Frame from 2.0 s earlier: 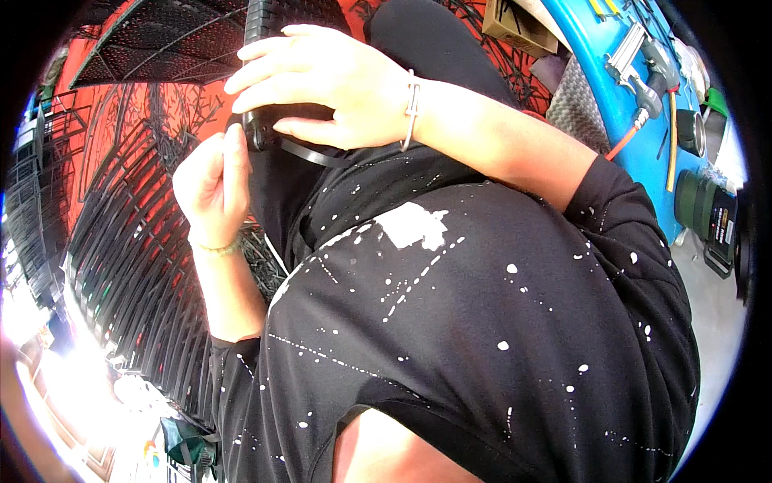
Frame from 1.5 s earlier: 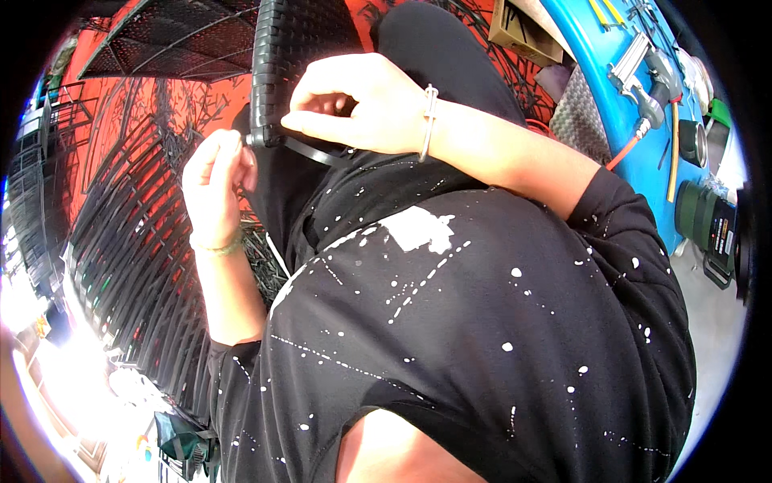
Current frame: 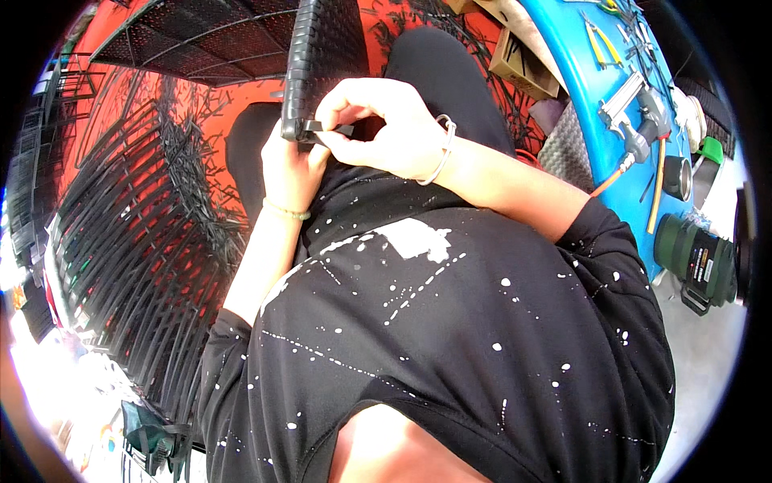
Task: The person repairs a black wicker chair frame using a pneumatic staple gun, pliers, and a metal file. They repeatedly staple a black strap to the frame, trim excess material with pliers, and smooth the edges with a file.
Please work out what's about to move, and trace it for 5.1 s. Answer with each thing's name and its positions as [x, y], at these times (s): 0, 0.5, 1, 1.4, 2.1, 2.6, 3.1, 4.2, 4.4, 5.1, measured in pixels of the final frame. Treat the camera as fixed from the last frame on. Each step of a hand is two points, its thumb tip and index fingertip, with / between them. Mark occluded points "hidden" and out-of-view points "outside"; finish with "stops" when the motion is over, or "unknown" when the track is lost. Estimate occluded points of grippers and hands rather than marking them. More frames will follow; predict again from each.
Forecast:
black wicker chair frame: [287, 51] [286, 50] [267, 19] [276, 35] [271, 46] [269, 51] [264, 41] [282, 24] [277, 26] [267, 12]
black plastic wicker strap: [318, 128] [324, 141] [267, 99] [272, 120] [257, 113] [274, 116] hidden hidden hidden hidden
gray pneumatic staple gun: [637, 116] [637, 116] [637, 116] [637, 116] [637, 116] [637, 116] [637, 116] [637, 116] [638, 107] outside
left hand: [330, 129]/[313, 116] [324, 120]/[308, 111] [281, 101]/[270, 95] [239, 117]/[262, 89] [269, 105]/[251, 103] [261, 107]/[258, 100] [259, 97]/[250, 94] [284, 49]/[272, 59] [283, 51]/[272, 57] [289, 29]/[278, 38]
right hand: [324, 143]/[327, 127] [305, 116]/[321, 135] [267, 71]/[269, 90] [270, 97]/[273, 117] [280, 108]/[283, 122] [283, 114]/[275, 123] [301, 103]/[292, 99] [654, 122]/[649, 134] [645, 111]/[641, 114] [601, 59]/[598, 28]

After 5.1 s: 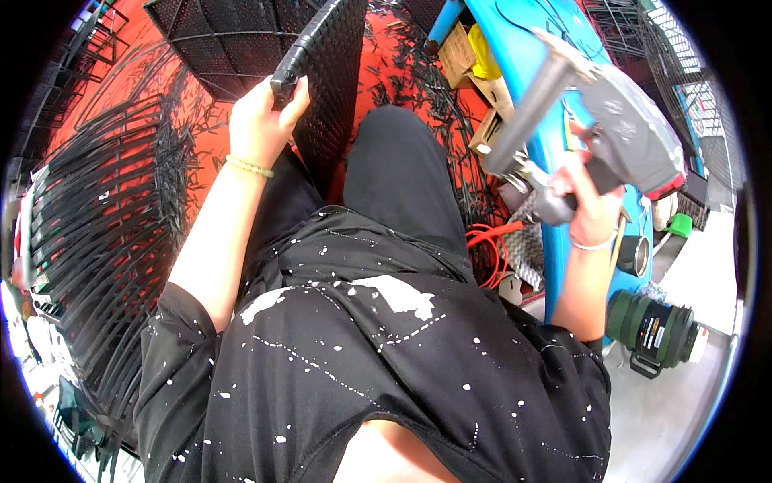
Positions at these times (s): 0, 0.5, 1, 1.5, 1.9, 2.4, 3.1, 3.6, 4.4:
black wicker chair frame: [296, 60] [292, 46] [270, 47] stops
gray pneumatic staple gun: [591, 127] [406, 103] [380, 99] [386, 97] [388, 97] [387, 81] [381, 102] [382, 85] [372, 116]
left hand: [309, 84]/[297, 89] [303, 83]/[292, 76] [289, 91]/[275, 85] [292, 96]/[280, 93] [294, 99]/[280, 95] [292, 99]/[281, 95] [295, 89]/[284, 85] [292, 104]/[282, 95] [292, 100]/[281, 91]
right hand: [572, 160]/[576, 131] [408, 154]/[404, 118] [376, 154]/[376, 108] [380, 152]/[383, 129] [379, 149]/[386, 133] [385, 133]/[377, 109] [370, 153]/[375, 117] [379, 137]/[367, 114] [376, 162]/[368, 136]

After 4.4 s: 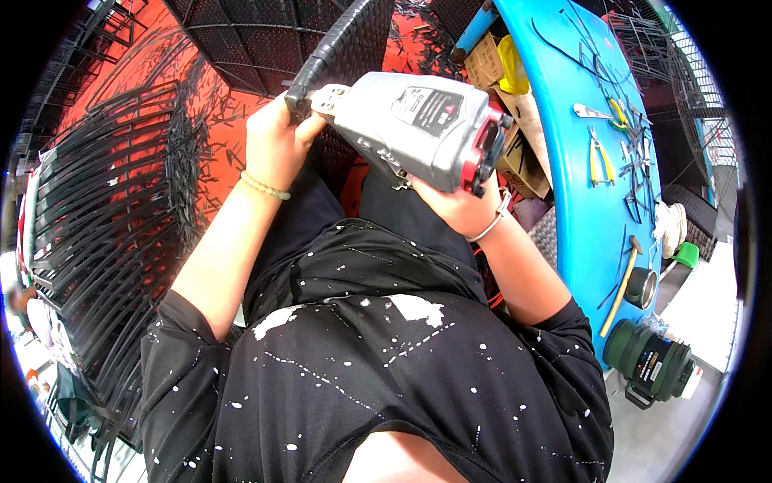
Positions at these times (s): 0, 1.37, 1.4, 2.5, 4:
black wicker chair frame: [304, 54] [306, 42] [306, 42] [321, 58] [325, 77]
gray pneumatic staple gun: [408, 130] [398, 125] [399, 126] [624, 257] [608, 242]
left hand: [326, 109]/[315, 98] [318, 96]/[307, 85] [318, 96]/[306, 87] [289, 105]/[279, 111] [302, 106]/[296, 104]
right hand: [414, 184]/[409, 157] [420, 149]/[394, 138] [420, 155]/[398, 140] [610, 243]/[598, 239] [586, 125]/[598, 133]

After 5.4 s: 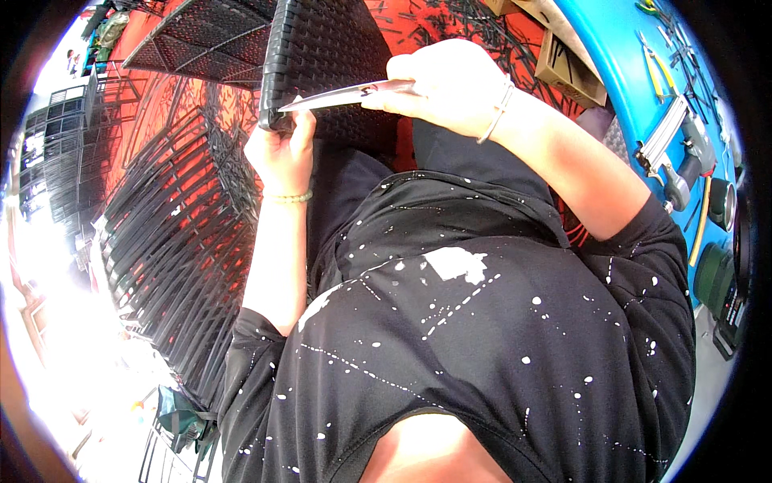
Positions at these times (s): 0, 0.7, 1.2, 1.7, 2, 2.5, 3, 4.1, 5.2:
black wicker chair frame: [289, 54] [280, 52] [287, 71] [269, 70] [270, 67] [265, 65] [261, 70] [257, 70] [270, 71]
flat metal file: [356, 93] [312, 84] [330, 161] [189, 245] [177, 259] [176, 257] [144, 288] [152, 223] [202, 315]
left hand: [305, 105]/[295, 100] [312, 126]/[303, 125] [323, 127]/[315, 128] [331, 121]/[318, 126] [331, 123]/[318, 126] [330, 122]/[318, 128] [331, 123]/[318, 127] [335, 125]/[320, 128] [331, 118]/[319, 126]
right hand: [372, 109]/[411, 91] [318, 106]/[345, 89] [449, 155]/[404, 110] [385, 135]/[322, 136] [365, 144]/[308, 145] [363, 142]/[310, 140] [247, 151]/[241, 149] [138, 102]/[163, 62] [402, 182]/[321, 168]

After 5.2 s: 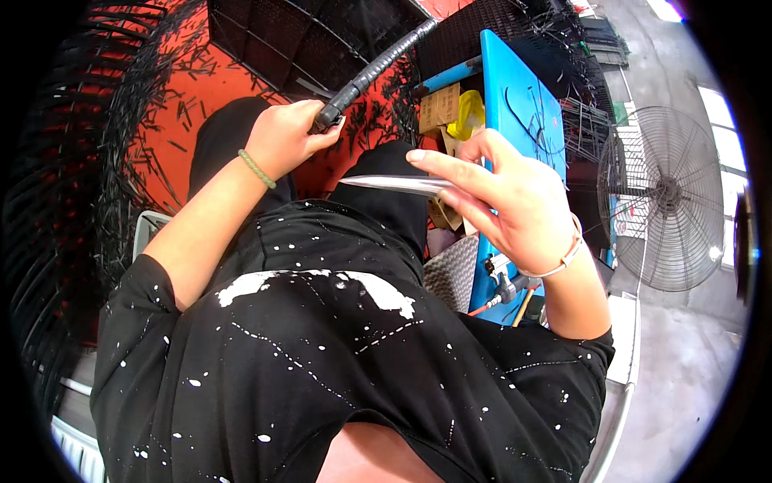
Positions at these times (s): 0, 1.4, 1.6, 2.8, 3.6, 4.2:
black wicker chair frame: [340, 58] [335, 60] [333, 58] [313, 47] [324, 52] [335, 47]
flat metal file: [401, 184] [379, 117] [360, 107] [339, 90] [373, 83] [382, 95]
right hand: [455, 200]/[432, 165] [425, 132]/[421, 121] [396, 100]/[402, 90] [372, 50]/[383, 31] [370, 59]/[428, 37] [535, 40]/[474, 109]

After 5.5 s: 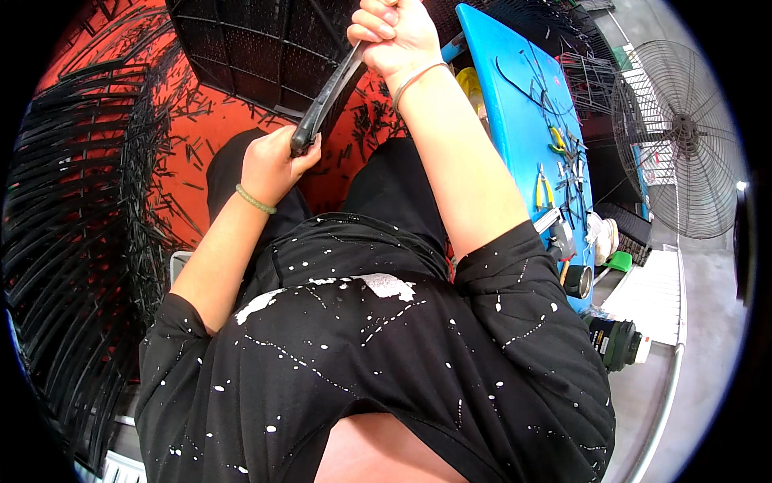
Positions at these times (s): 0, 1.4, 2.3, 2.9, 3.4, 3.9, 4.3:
black wicker chair frame: [296, 63] [279, 52] [279, 52] [274, 54] [304, 52] [323, 63] [321, 62]
flat metal file: [344, 78] [327, 65] [317, 90] [322, 86] [349, 66] [477, 106] [517, 126]
left hand: [318, 142]/[304, 144] [314, 129]/[301, 129] [319, 127]/[302, 130] [318, 130]/[303, 130] [315, 128]/[299, 129] [287, 124]/[278, 131] [278, 129]/[272, 136]
right hand: outside/[396, 7] outside outside/[334, 65] outside/[333, 31] outside/[426, 15] [528, 109]/[528, 115] [544, 131]/[544, 126]

